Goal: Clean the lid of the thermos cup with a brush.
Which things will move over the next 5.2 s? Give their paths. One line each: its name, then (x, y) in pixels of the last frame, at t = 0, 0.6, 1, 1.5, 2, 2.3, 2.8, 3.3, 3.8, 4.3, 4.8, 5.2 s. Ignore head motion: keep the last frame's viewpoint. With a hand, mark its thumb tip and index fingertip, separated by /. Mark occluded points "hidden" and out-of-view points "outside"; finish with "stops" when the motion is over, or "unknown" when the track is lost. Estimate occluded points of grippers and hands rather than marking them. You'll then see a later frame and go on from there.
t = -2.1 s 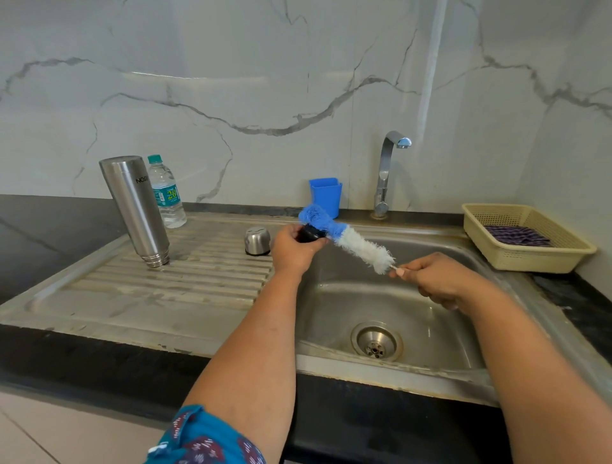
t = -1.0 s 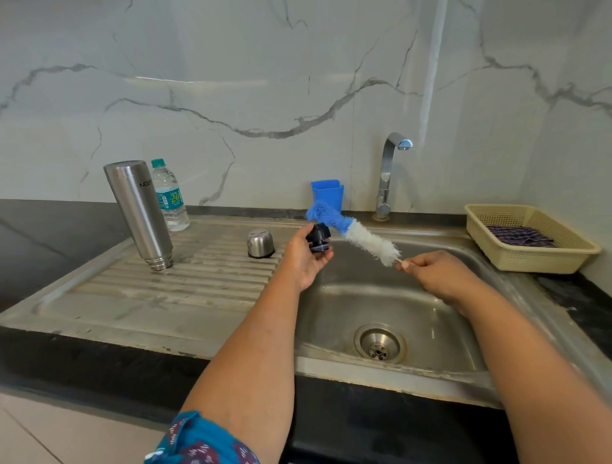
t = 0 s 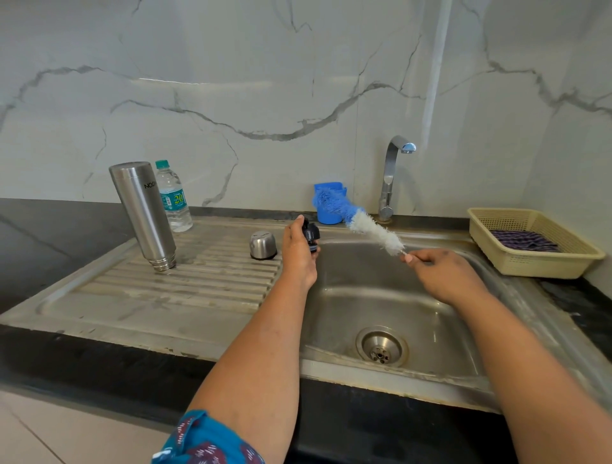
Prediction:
blue and white bottle brush: (396, 248) (391, 262) (393, 258) (395, 256) (398, 261) (398, 263) (406, 253) (391, 261) (387, 268) (405, 259) (396, 265) (395, 266)
black thermos stopper: (310, 234) (301, 243) (299, 237) (304, 236) (312, 238) (313, 239) (312, 245) (315, 239) (309, 247) (315, 246) (327, 243) (328, 261)
left hand: (305, 219)/(309, 225) (318, 243)/(298, 234) (318, 241)/(293, 231) (320, 243)/(295, 232) (325, 249)/(303, 236) (329, 250)/(308, 235) (322, 256)/(308, 233) (320, 250)/(305, 229) (314, 258)/(304, 238) (325, 253)/(313, 236) (333, 238)/(330, 236) (328, 244)/(327, 248)
right hand: (407, 252)/(404, 251) (401, 267)/(400, 265) (404, 261)/(401, 260) (407, 262)/(404, 261) (408, 267)/(405, 267) (411, 271)/(411, 277) (412, 257)/(413, 266) (399, 268)/(391, 276) (396, 272)/(397, 288) (413, 265)/(408, 275) (404, 268)/(402, 276) (403, 267)/(398, 275)

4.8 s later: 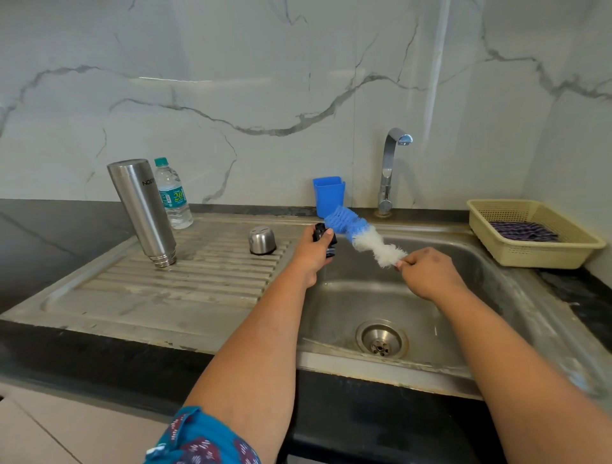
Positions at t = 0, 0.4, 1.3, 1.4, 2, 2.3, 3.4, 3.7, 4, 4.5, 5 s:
blue and white bottle brush: (393, 257) (393, 259) (310, 244) (312, 240) (306, 243) (320, 236) (367, 159) (345, 148) (337, 148) (354, 117) (402, 263)
black thermos stopper: (324, 237) (326, 254) (197, 250) stops
steel thermos cup lid: (262, 240) (262, 240) (262, 240) (262, 240) (262, 240) (262, 240) (302, 234) (310, 233) (320, 237) (321, 241) (313, 244)
left hand: (330, 232)/(328, 229) (326, 238)/(324, 242) (210, 261)/(189, 246) (212, 261)/(193, 245) (209, 259)/(187, 246) (235, 234)/(215, 223) (307, 228)/(302, 237) (313, 225)/(308, 236) (321, 234)/(317, 238) (319, 238)/(308, 243) (310, 232)/(312, 241)
right hand: (401, 260)/(400, 268) (401, 259)/(396, 268) (310, 250)/(306, 256) (312, 247)/(308, 251) (308, 248)/(305, 252) (322, 243)/(319, 248) (387, 165)/(382, 159) (351, 131)/(351, 123) (341, 143)/(344, 144) (373, 100)/(376, 101) (424, 271)/(423, 272)

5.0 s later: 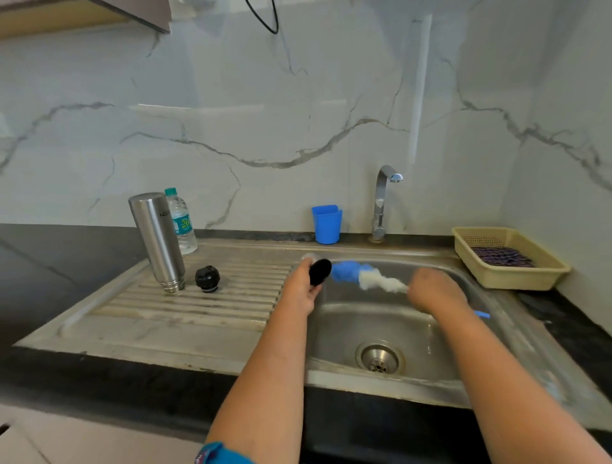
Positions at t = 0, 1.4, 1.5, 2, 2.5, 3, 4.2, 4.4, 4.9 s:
blue and white bottle brush: (398, 287) (379, 286) (381, 286) (380, 282) (395, 280) (383, 285) (378, 285) (382, 287) (383, 288)
steel thermos cup lid: (317, 270) (319, 261) (313, 260) (316, 255) (293, 251) (300, 256) (319, 261) (301, 265) (298, 255)
left hand: (314, 259)/(315, 267) (313, 247)/(318, 252) (313, 248)/(314, 252) (316, 248)/(315, 254) (301, 245)/(299, 252) (302, 248)/(301, 253) (315, 243)/(313, 255) (284, 244)/(301, 257) (300, 242)/(303, 250)
right hand: (417, 294)/(417, 295) (388, 291)/(380, 282) (392, 292)/(383, 281) (390, 288)/(382, 278) (405, 284)/(397, 276) (390, 288)/(385, 280) (386, 289)/(385, 300) (390, 290)/(382, 291) (390, 293)/(385, 298)

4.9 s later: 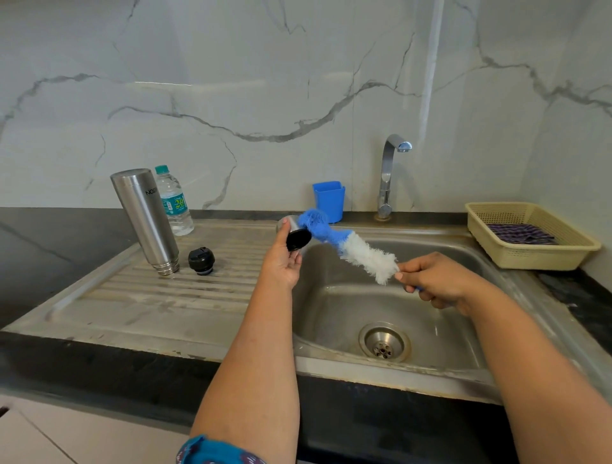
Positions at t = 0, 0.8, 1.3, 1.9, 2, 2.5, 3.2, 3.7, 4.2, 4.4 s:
blue and white bottle brush: (387, 269) (391, 257) (404, 261) (395, 252) (394, 252) (369, 277) (346, 256) (355, 256) (362, 255) (356, 269)
steel thermos cup lid: (295, 234) (305, 228) (309, 239) (297, 238) (290, 236) (304, 227) (272, 224) (281, 228) (286, 225) (287, 226)
left hand: (298, 220)/(302, 229) (329, 239)/(311, 224) (326, 251)/(302, 227) (297, 224)/(297, 236) (285, 225)/(294, 235) (305, 219)/(313, 224) (271, 216)/(280, 221) (283, 220)/(289, 227) (287, 218)/(294, 223) (285, 219)/(296, 222)
right hand: (395, 274)/(389, 279) (399, 265)/(393, 266) (411, 264)/(403, 264) (401, 256)/(395, 259) (399, 258)/(399, 260) (382, 278)/(377, 287) (377, 265)/(379, 278) (380, 259)/(392, 278) (379, 265)/(393, 274) (374, 270)/(374, 295)

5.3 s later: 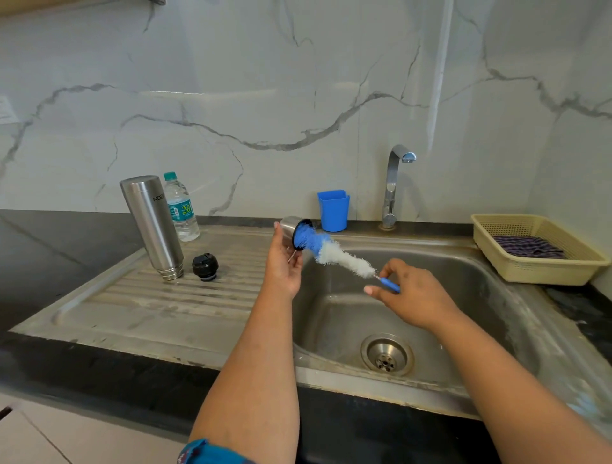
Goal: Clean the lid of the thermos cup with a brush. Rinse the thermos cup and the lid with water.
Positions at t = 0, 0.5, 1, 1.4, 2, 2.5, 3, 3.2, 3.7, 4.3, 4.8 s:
blue and white bottle brush: (367, 271) (360, 279) (359, 275) (351, 292) (356, 285) (381, 217) (363, 160) (355, 158) (342, 162) (356, 167) (357, 164)
steel thermos cup lid: (295, 232) (293, 231) (288, 241) (242, 249) (249, 265) (245, 273) stops
left hand: (283, 224)/(295, 230) (288, 229)/(295, 232) (291, 230)/(294, 237) (259, 246)/(234, 247) (262, 271)/(231, 260) (339, 267)/(321, 248) (333, 261)/(320, 250) (334, 261)/(321, 250) (334, 261)/(324, 252) (330, 259)/(319, 249) (193, 234)/(194, 218)
right hand: (370, 286)/(382, 285) (375, 278)/(370, 298) (376, 278)/(375, 290) (367, 296)/(360, 312) (369, 291)/(366, 304) (393, 223)/(395, 224) (378, 145)/(376, 151) (360, 142)/(364, 146) (347, 157)/(347, 157) (350, 181)/(342, 169) (292, 226)/(284, 218)

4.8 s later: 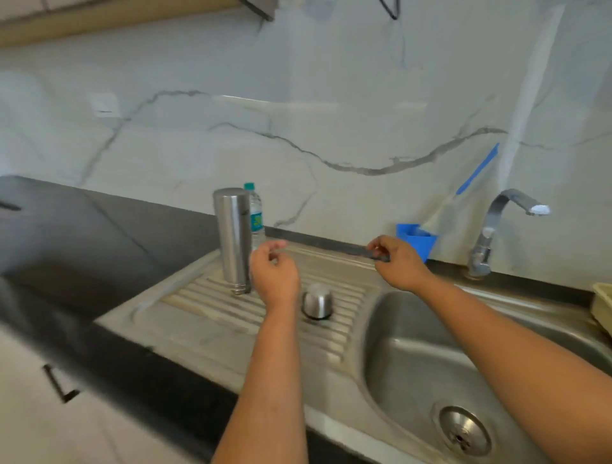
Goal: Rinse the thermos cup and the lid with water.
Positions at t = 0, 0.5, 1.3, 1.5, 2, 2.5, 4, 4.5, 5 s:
steel thermos body: (234, 239) (237, 238) (518, 299) (523, 317) (488, 310) (495, 313) (492, 300) (519, 300) (514, 312)
left hand: (280, 257)/(284, 241) (232, 245)/(223, 229) (477, 298)/(457, 298) (479, 303)/(459, 305) (446, 296)/(435, 298) (457, 301)/(446, 301) (458, 296)/(448, 297) (457, 298)/(459, 307) (455, 297)/(452, 301)
right hand: (378, 262)/(369, 251) (231, 224)/(246, 220) (572, 296)/(537, 305) (561, 324)/(543, 350) (504, 256)/(500, 259) (482, 252)/(477, 260) (538, 324)/(524, 284) (472, 321)/(466, 298) (463, 332)/(455, 297)

